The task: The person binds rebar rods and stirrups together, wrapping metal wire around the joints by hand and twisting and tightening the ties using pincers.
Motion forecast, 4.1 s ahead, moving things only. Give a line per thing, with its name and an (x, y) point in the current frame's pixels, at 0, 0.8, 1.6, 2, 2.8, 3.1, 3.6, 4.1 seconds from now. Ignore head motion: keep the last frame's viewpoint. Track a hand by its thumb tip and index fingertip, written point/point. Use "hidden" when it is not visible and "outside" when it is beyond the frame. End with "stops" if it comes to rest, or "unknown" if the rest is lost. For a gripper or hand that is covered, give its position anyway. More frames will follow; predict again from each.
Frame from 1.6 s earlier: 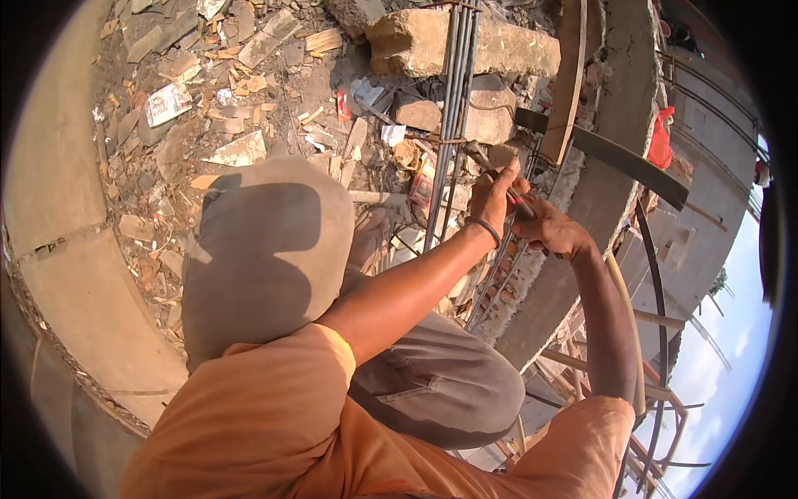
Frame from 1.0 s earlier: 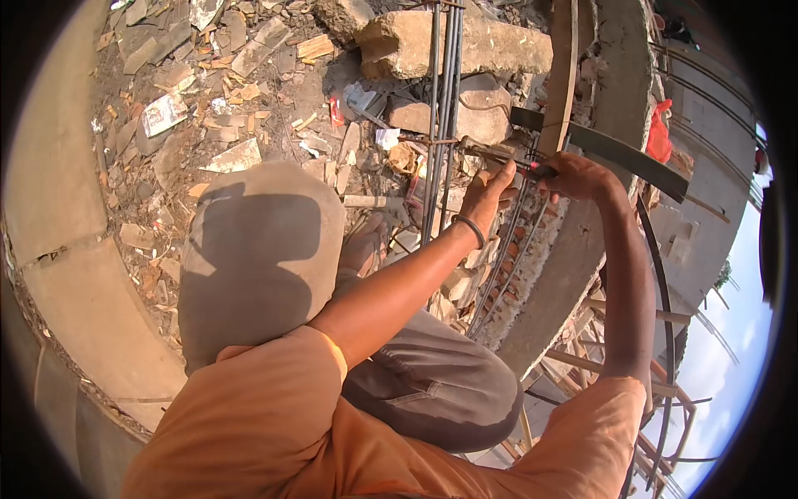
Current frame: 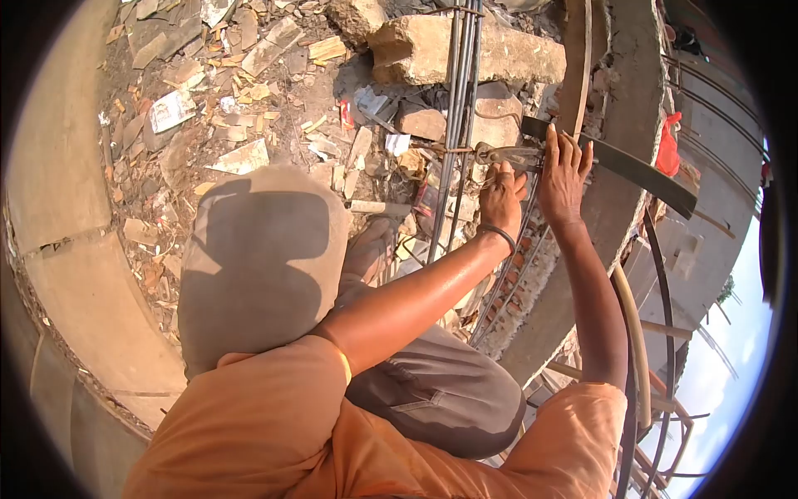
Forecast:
pincers with red and black handles: (519, 157) (525, 166) (518, 192) (527, 188) (476, 298) (372, 377) hidden hidden
long rebar rod bundle with stirrups: (454, 162) (454, 162) (454, 162) (454, 162) (454, 162) (420, 270) (421, 253) (421, 253)
left hand: (503, 160)/(506, 161) (512, 144)/(522, 147) (530, 180)/(526, 182) (536, 168)/(535, 171) (552, 154)/(541, 157) (526, 157)/(501, 178) (493, 289)/(474, 295) (466, 244)/(444, 249)
right hand: (550, 160)/(555, 125) (554, 189)/(554, 159) (533, 228)/(532, 232) (544, 225)/(546, 198) (457, 326)/(451, 312) (362, 376)/(364, 373) (494, 320)/(492, 298) (470, 244)/(469, 229)

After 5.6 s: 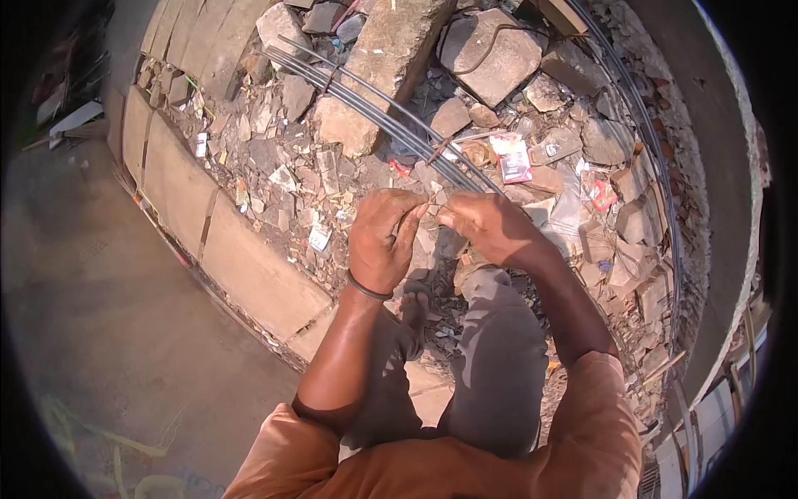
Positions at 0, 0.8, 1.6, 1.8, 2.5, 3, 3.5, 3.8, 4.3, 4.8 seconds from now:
long rebar rod bundle with stirrups: (476, 182) (442, 153) (445, 160) (430, 154) stops
thin metal tie wire: (431, 205) hidden hidden hidden (258, 158) (288, 41) (326, 13) (327, 31) (333, 43) (338, 46)
left hand: (423, 214)/(422, 203) (293, 48)/(305, 54) (285, 61)/(292, 67) (253, 86)/(267, 72) (238, 147)/(245, 144) (284, 49)/(280, 55) (313, 19)/(316, 25) (301, 33)/(304, 29) (304, 64)/(310, 57) (323, 84)/(323, 74)
right hand: (447, 222)/(450, 216) (466, 126)/(473, 139) (433, 125)/(441, 159) (284, 185)/(297, 194) (274, 177)/(268, 178) (290, 29)/(303, 33) (340, 11)/(351, 9) (357, 9)/(364, 7) (351, 23)/(357, 22) (349, 36)/(353, 35)

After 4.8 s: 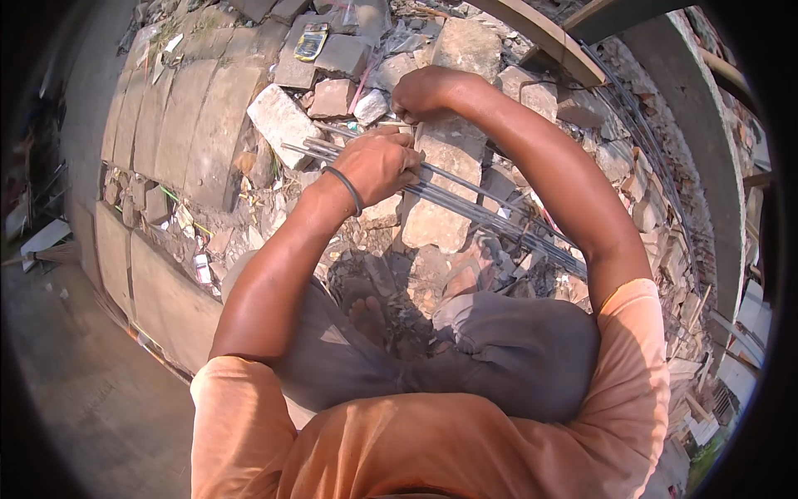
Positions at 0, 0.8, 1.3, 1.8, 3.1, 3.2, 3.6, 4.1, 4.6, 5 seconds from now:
long rebar rod bundle with stirrups: (517, 231) (517, 231) (517, 231) (517, 231) (493, 226) (490, 225) (486, 236) (504, 240) (496, 238) (522, 232)
thin metal tie wire: (409, 131) (411, 137) (403, 129) (408, 153) (389, 145) (387, 144) (377, 134) (382, 141) (378, 137) (388, 140)
left hand: (413, 180)/(408, 167) (406, 170)/(399, 162) (400, 136)/(386, 134) (405, 125)/(392, 125) (372, 147)/(366, 133) (368, 146)/(362, 132) (330, 102)/(323, 98) (354, 137)/(352, 131) (355, 124)/(349, 119) (389, 157)/(377, 164)
right hand: (412, 118)/(411, 116) (424, 130)/(424, 128) (421, 139)/(423, 136) (421, 160)/(422, 159) (415, 156)/(405, 154) (414, 152)/(406, 152) (402, 161)/(402, 157) (402, 155)/(404, 150) (404, 153)/(411, 142) (406, 153)/(413, 143)

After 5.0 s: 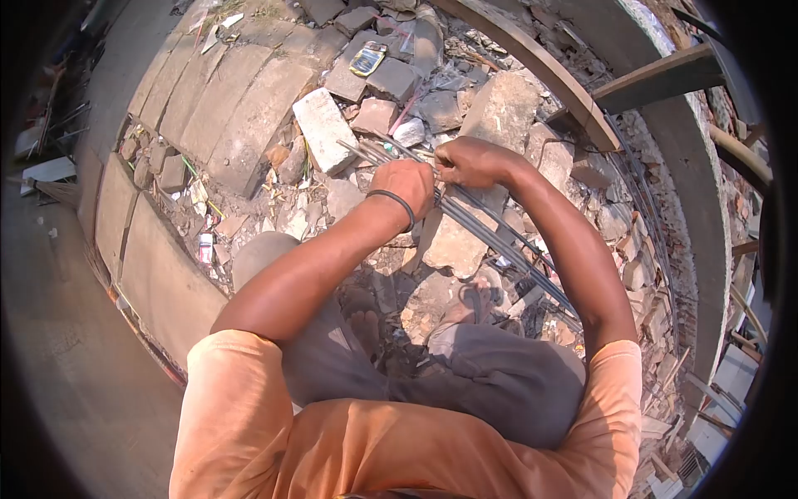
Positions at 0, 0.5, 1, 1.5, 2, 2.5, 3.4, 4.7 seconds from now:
long rebar rod bundle with stirrups: (517, 256) (517, 256) (517, 256) (517, 256) (517, 256) (517, 256) (517, 256) (533, 268)
thin metal tie wire: (433, 165) (440, 167) (447, 170) (454, 173) (450, 169) (453, 176) (451, 177) (458, 175)
left hand: (432, 179)/(418, 184) (431, 174)/(425, 180) (431, 171)/(423, 173) (437, 180)/(435, 176) (439, 182)/(436, 178) (450, 175)/(442, 167) (453, 191)/(452, 178) (453, 191)/(454, 180)
right hand: (446, 180)/(452, 173) (432, 177)/(434, 169) (427, 168)/(430, 165) (464, 174)/(465, 167) (459, 168)/(459, 164) (462, 189)/(465, 189) (463, 174)/(467, 179) (469, 171)/(470, 171)

